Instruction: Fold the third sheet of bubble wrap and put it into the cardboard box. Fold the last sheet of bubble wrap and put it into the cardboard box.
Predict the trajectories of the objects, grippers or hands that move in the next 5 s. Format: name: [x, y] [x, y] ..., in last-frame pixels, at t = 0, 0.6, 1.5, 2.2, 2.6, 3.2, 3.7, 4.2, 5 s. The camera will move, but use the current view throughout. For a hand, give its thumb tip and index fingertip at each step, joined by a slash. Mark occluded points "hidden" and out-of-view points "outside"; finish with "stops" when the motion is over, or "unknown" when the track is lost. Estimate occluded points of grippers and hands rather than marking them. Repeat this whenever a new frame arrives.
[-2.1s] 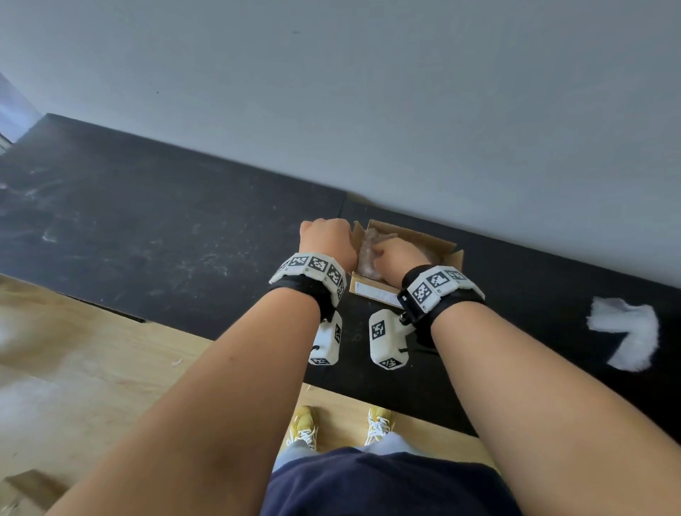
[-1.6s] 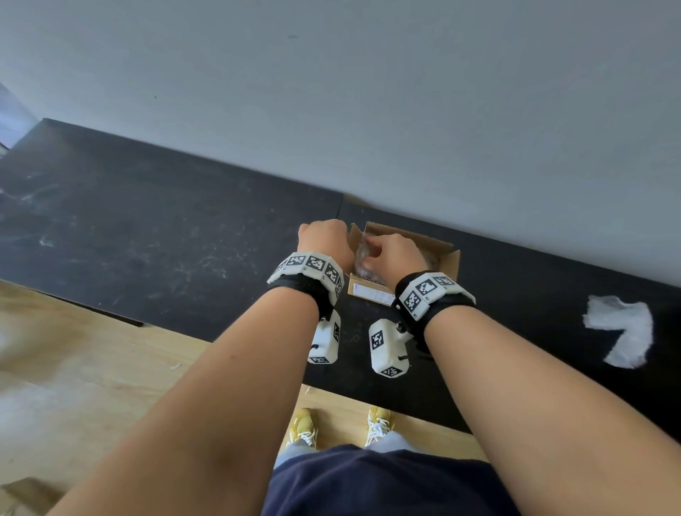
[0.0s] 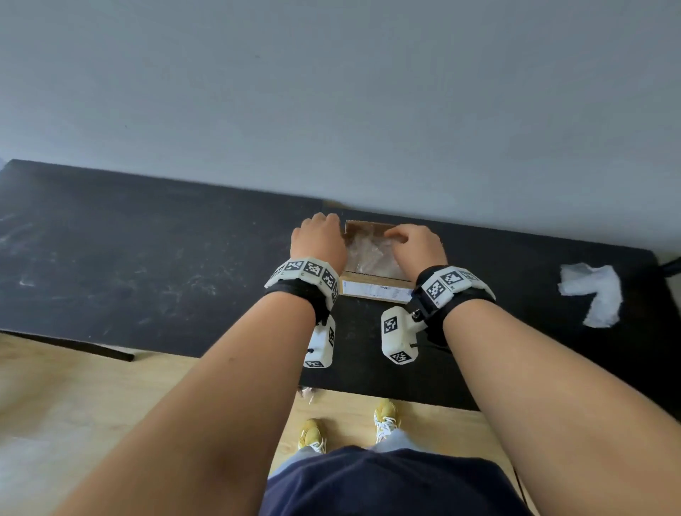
clear bubble wrap sheet: [597, 289] [597, 289] [606, 273] [592, 276] [544, 282] [517, 312] [501, 320] [513, 333] [492, 297]
left hand: [336, 235]/[336, 227] [479, 256]/[484, 241] [553, 318]/[549, 304] [545, 316]/[540, 299] [547, 308]/[536, 300] [512, 334]/[509, 324] [493, 326]/[473, 317] [505, 339]/[494, 317] [500, 286]/[479, 263]
right hand: [398, 238]/[382, 232] [560, 289]/[540, 277] [604, 289]/[603, 276] [588, 290]/[582, 280] [577, 297]/[569, 292] [553, 327]/[543, 334] [532, 314]/[534, 305] [537, 319]/[540, 319] [509, 302]/[499, 288]

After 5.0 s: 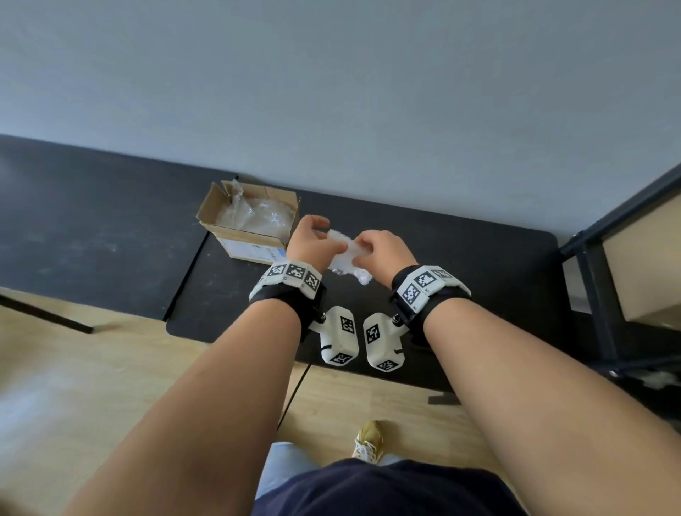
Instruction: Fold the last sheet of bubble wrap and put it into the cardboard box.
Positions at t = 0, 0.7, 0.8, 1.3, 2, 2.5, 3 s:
clear bubble wrap sheet: [347, 256] [281, 182] [273, 182] [276, 208] [278, 216] [281, 226] [274, 217]
left hand: [342, 241]/[328, 221] [214, 209]/[234, 200] [227, 212]/[243, 202] [241, 218]/[253, 216] [242, 219]/[264, 210] stops
right hand: [356, 259]/[353, 247] [284, 191]/[296, 187] [278, 191]/[290, 184] [294, 216]/[298, 211] [290, 215]/[293, 225] [291, 223]/[307, 227] [285, 210]/[293, 218]

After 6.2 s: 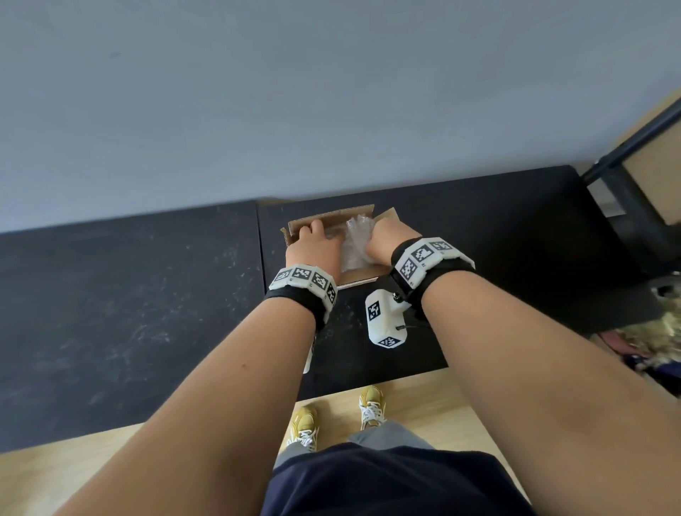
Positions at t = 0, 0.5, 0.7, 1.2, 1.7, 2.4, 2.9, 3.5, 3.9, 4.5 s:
left hand: [328, 261]/[336, 243] [331, 258]/[343, 232] [329, 260]/[340, 234] [331, 259]/[338, 231] [335, 257]/[335, 232] [337, 258]/[339, 228] [332, 254]/[334, 238] [329, 255]/[327, 236] [328, 252]/[326, 243] [319, 257]/[324, 242]
right hand: [369, 243]/[377, 246] [377, 244]/[383, 238] [380, 235]/[382, 247] [384, 242]/[372, 231] [381, 245]/[385, 255] [375, 245]/[377, 251] [382, 256]/[361, 233] [385, 245]/[384, 247] [380, 250]/[378, 253] [379, 244]/[394, 226]

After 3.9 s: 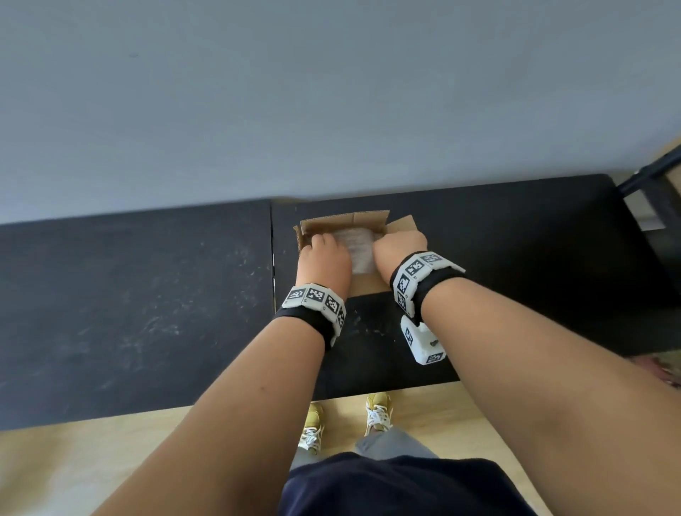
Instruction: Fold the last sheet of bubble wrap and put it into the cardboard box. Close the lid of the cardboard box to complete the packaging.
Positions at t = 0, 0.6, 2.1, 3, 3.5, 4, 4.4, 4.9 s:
small cardboard box: [356, 253] [356, 253] [350, 258] [351, 263] [348, 246] [345, 195] [345, 183] [343, 187]
left hand: [336, 257]/[335, 247] [325, 262]/[332, 247] [330, 260]/[329, 245] [326, 260]/[324, 263] [324, 260]/[323, 228] [324, 204]/[320, 176] [320, 197]/[319, 174] [322, 186]/[318, 147]
right hand: [389, 257]/[388, 260] [388, 252]/[405, 234] [384, 261]/[383, 252] [378, 266]/[376, 248] [379, 259]/[375, 228] [375, 204]/[370, 175] [377, 192]/[369, 167] [383, 192]/[371, 144]

